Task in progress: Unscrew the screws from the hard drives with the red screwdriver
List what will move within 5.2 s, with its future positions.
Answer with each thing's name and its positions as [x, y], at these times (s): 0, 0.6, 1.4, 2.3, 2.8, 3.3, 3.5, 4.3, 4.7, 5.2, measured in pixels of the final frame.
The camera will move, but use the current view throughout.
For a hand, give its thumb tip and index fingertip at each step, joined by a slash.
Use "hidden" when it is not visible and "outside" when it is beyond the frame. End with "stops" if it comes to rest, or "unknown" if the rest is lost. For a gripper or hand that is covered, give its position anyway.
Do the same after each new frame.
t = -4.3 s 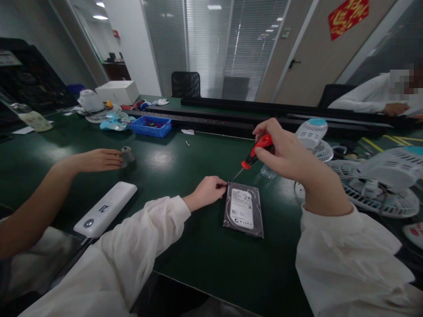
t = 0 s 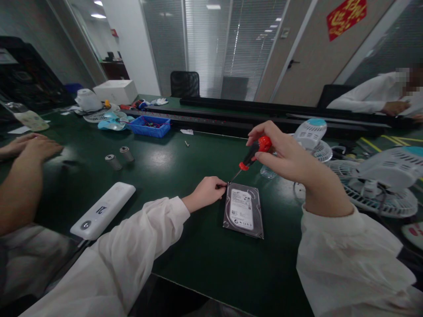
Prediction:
red and black screwdriver: [249, 159] [248, 160] [248, 160] [249, 160] [252, 160] [248, 159] [248, 159] [315, 141] [288, 215] [274, 224]
right hand: [255, 155]/[249, 141] [247, 151]/[247, 131] [250, 153]/[247, 143] [249, 151]/[249, 133] [249, 147]/[256, 146] [249, 151]/[248, 140] [251, 151]/[251, 140] [311, 149]/[350, 142] [286, 229]/[284, 224] [269, 246]/[267, 234]

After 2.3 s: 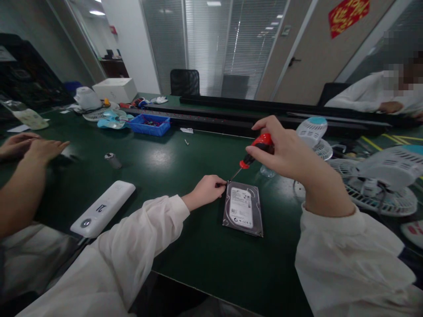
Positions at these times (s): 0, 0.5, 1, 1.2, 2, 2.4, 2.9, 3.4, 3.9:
red and black screwdriver: [249, 158] [251, 159] [247, 157] [247, 157] [315, 139] [288, 214] [274, 222] stops
left hand: [224, 187]/[230, 188] [224, 187]/[230, 187] [223, 187]/[229, 184] [223, 187]/[230, 184] [223, 187]/[230, 183] [223, 188]/[229, 183] [223, 188]/[230, 184] [224, 187]/[225, 187] [229, 183]/[231, 179]
right hand: [248, 149]/[249, 132] [249, 145]/[256, 145] [249, 149]/[248, 138] [250, 149]/[251, 139] [311, 147]/[350, 140] [285, 227]/[283, 223] [269, 244]/[267, 232] [254, 239]/[266, 229] [249, 234]/[256, 229]

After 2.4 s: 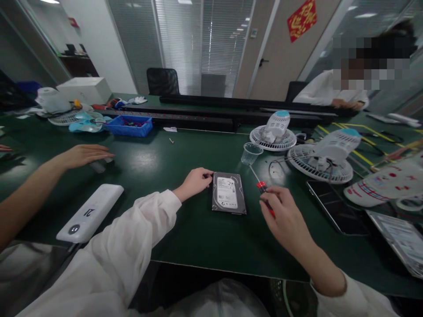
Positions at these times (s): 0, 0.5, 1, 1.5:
red and black screwdriver: [264, 191] [255, 201] stops
right hand: [262, 202]/[260, 199] [252, 219]/[250, 210] [240, 217]/[249, 207] [235, 214]/[241, 210]

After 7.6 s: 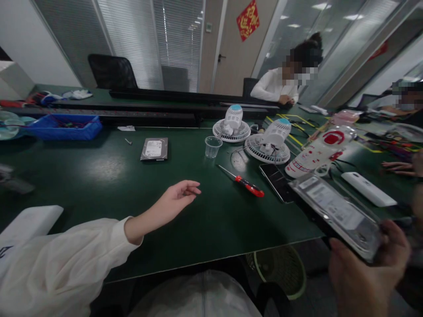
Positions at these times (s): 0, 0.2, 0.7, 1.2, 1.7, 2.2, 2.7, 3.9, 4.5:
hard drive with white label: [336, 214] [265, 209] [206, 202] [199, 194] [196, 190] [195, 190] [193, 191] stops
left hand: [195, 197]/[200, 185] [197, 205]/[200, 188] [190, 205]/[191, 188] [181, 195]/[187, 182] [180, 186]/[187, 178] [181, 183]/[188, 177] stops
right hand: [314, 229]/[382, 216] [258, 230]/[297, 206] [204, 221]/[233, 194] [194, 217]/[218, 191] [218, 204]/[210, 192] [216, 203]/[206, 193] [212, 204]/[204, 197] [210, 208]/[204, 208] [211, 208]/[206, 210]

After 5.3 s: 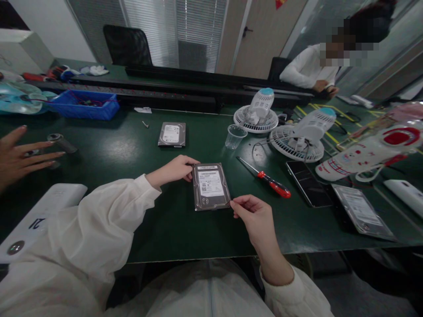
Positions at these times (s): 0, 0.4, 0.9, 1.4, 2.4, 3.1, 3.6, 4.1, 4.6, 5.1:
red and black screwdriver: [266, 178] [266, 178] [266, 178] [266, 178] [289, 98] [241, 130] [240, 131] stops
left hand: [195, 171]/[204, 168] [194, 171]/[204, 167] [194, 171]/[203, 167] [191, 170]/[201, 166] [199, 162]/[199, 165] [198, 162]/[200, 165] [197, 162]/[200, 167] [197, 162]/[200, 167] [196, 161]/[199, 164] [193, 158]/[199, 160]
right hand: [229, 200]/[232, 203] [228, 202]/[233, 203] [230, 201]/[234, 203] [267, 188]/[276, 179] [305, 78]/[328, 53] [247, 116]/[252, 88] [244, 117]/[248, 89] [244, 118]/[246, 90] [242, 104]/[240, 105] [240, 106]/[231, 104]

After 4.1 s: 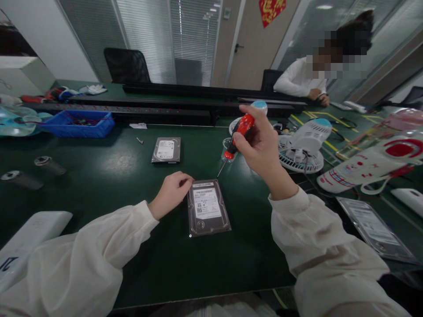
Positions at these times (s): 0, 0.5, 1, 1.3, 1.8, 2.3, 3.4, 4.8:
right hand: [235, 136]/[236, 108] [232, 124]/[231, 124] [230, 126]/[221, 122] [229, 130]/[226, 117] [233, 132]/[227, 122] [232, 129]/[229, 130] [224, 133]/[228, 124] [226, 134]/[230, 129]

